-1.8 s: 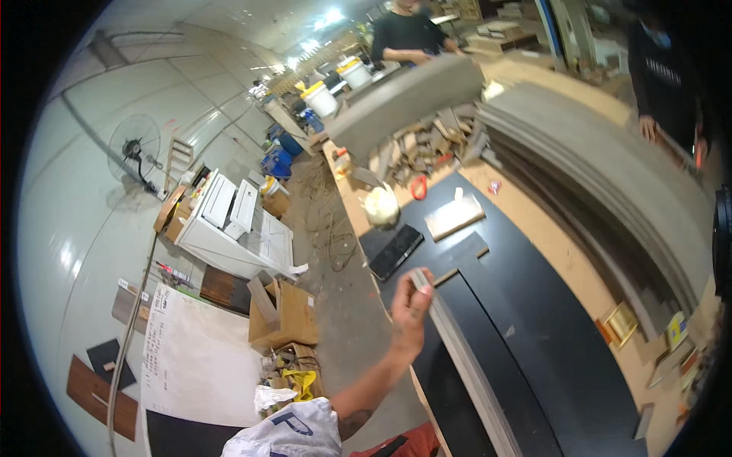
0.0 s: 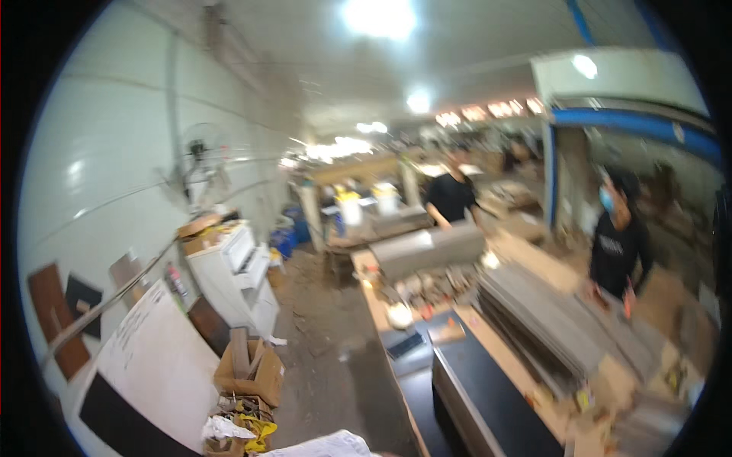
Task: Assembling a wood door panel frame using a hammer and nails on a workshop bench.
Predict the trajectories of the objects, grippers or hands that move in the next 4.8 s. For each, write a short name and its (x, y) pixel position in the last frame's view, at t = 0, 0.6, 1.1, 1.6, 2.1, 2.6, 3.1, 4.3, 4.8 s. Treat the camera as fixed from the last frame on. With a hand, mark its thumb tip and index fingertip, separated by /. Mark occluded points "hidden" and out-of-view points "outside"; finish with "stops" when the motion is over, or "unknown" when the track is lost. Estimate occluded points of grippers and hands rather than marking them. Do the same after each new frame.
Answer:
grey wood door panel: (462, 414) (501, 456) (494, 451) (487, 433) (471, 419) (474, 424) (486, 430) (465, 403) (462, 394)
hammer with yellow-black handle: hidden hidden outside outside outside outside outside (473, 416) (463, 392)
left hand: outside outside outside outside outside (481, 455)/outside (468, 422)/(494, 434) (447, 380)/(466, 387) (441, 369)/(456, 368)

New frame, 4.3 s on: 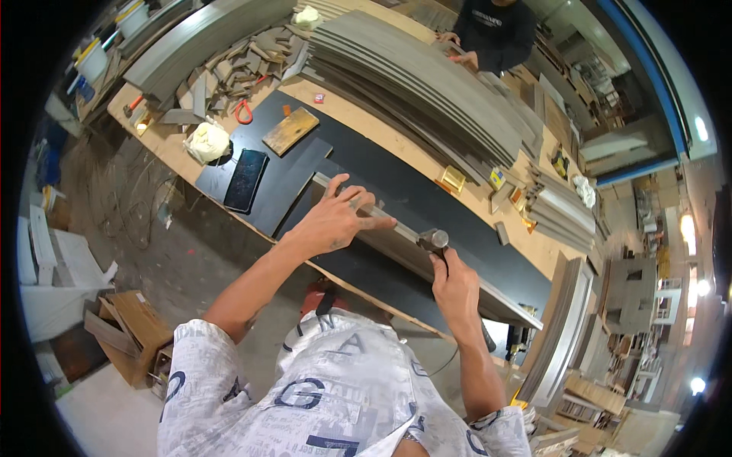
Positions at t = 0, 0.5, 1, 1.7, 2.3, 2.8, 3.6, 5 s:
grey wood door panel: (406, 248) (399, 240) (386, 235) (382, 234) (455, 272) (443, 265) (422, 248) (410, 289)
hammer with yellow-black handle: (453, 280) (434, 259) (415, 239) (396, 222) (560, 303) (508, 256) (509, 264) (509, 264)
left hand: (353, 222)/(393, 225) (333, 209)/(365, 204) (340, 193)/(334, 166) (337, 177)/(328, 170) (425, 274)/(454, 266) (486, 309)/(502, 293) (325, 157)/(279, 162) (308, 215)/(295, 217)
right hand: (436, 258)/(441, 253) (415, 235)/(419, 230) (396, 222)/(404, 222) (377, 207)/(379, 201) (547, 283)/(549, 281) (516, 262)/(514, 252) (527, 300)/(518, 295) (492, 333)/(494, 335)

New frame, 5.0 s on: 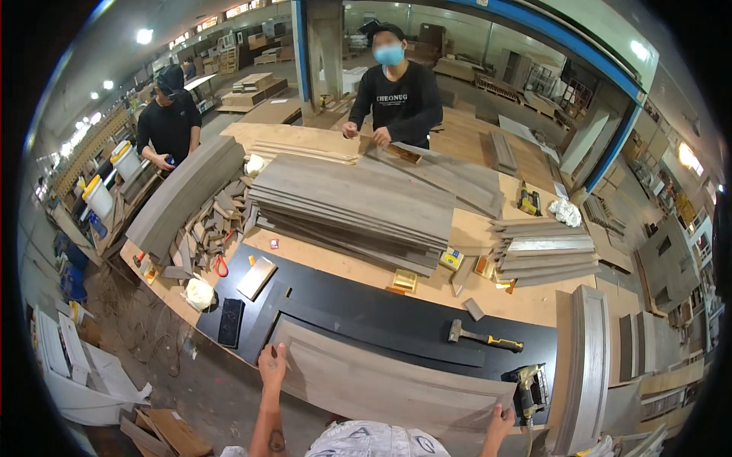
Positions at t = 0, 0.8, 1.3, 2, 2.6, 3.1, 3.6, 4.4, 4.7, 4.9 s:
grey wood door panel: (389, 391) (386, 382) (383, 379) (383, 378) (382, 379) (374, 377) (369, 376) (384, 380) stops
left hand: (282, 346)/(275, 348) (288, 347)/(275, 344) (283, 364)/(270, 357) (267, 365)/(274, 364) (286, 374)/(291, 372) (308, 382)/(313, 381) (345, 392)/(360, 405) (290, 330)/(277, 328) (288, 302)/(282, 306) (284, 324)/(274, 326)
right hand: (498, 405)/(506, 404) (480, 405)/(497, 401) (478, 420)/(493, 419) (491, 416)/(486, 415) (479, 417)/(478, 416) (475, 419)/(471, 421) (437, 412)/(419, 420) (487, 392)/(496, 394) (491, 372)/(499, 372) (485, 392)/(490, 392)

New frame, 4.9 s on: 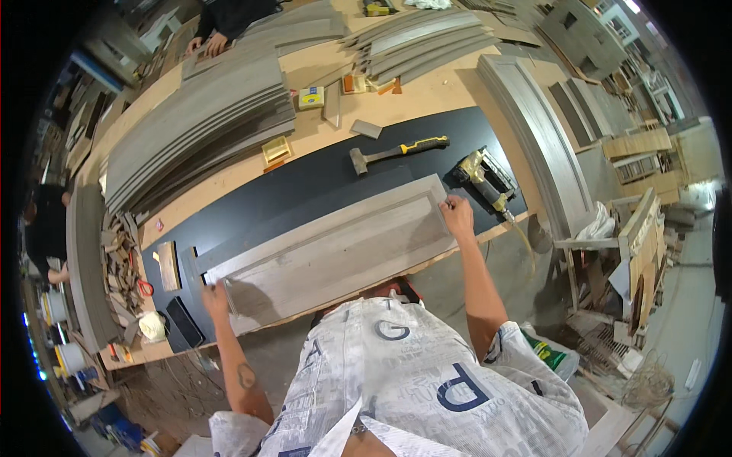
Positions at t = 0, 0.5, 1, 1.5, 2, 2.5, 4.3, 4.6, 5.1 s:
grey wood door panel: (334, 254) (362, 260) (532, 192) (579, 158) (558, 142) (545, 136) (540, 142) stops
left hand: (220, 280)/(217, 289) (218, 294)/(216, 306) (278, 182)/(274, 185) (516, 79)/(504, 59) (535, 151)/(504, 133) (531, 171)/(505, 155) (277, 308)/(287, 324) (264, 299)/(280, 311) (135, 298)/(134, 304)
right hand: (440, 204)/(446, 201) (453, 228)/(467, 235) (567, 222)/(563, 228) (581, 270)/(574, 271) (569, 232)/(570, 234) (564, 224)/(560, 226) (386, 92)/(382, 92) (406, 73)/(402, 75) (326, 181)/(329, 156)

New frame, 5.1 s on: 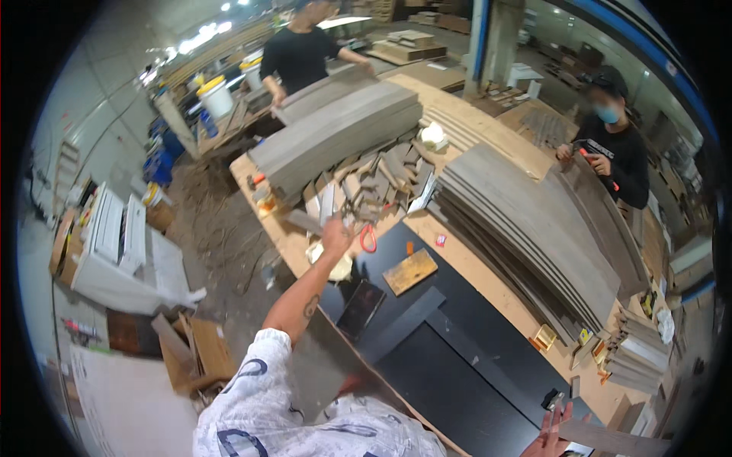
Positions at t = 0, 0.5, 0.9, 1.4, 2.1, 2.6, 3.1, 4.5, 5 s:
long mitered wood strip: (612, 440) outside hidden outside outside outside outside outside outside
short mitered wood strip: (327, 206) (335, 198) (472, 295) (503, 451) (498, 447) stops
left hand: (353, 224)/(343, 222) (333, 205)/(327, 203) (451, 294)/(455, 294) (482, 445)/(496, 426) (494, 445)/(501, 433) stops
right hand: (569, 423)/(576, 408) outside unknown

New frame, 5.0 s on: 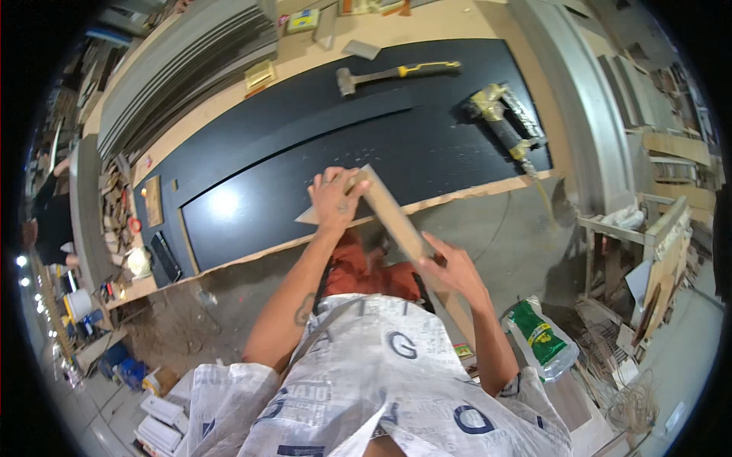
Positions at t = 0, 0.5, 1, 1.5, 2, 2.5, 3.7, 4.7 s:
yellow pneumatic nail gun: (504, 121) (484, 132) (433, 159) (426, 165) (426, 164) (477, 137) (523, 112) (523, 112)
long mitered wood strip: (423, 258) (422, 249) (421, 247) (423, 248) (426, 249) (427, 238) (282, 162) (304, 179)
short mitered wood strip: (329, 202) (338, 198) (334, 198) (334, 199) (334, 199) (345, 196) (207, 238) (205, 242)
right hand: (424, 265)/(428, 233) (489, 137)/(497, 114) (423, 156)/(457, 145) (416, 163)/(446, 150) (418, 161)/(445, 150) (470, 127)/(495, 110) (288, 175)/(275, 144) (429, 24)/(427, 23)

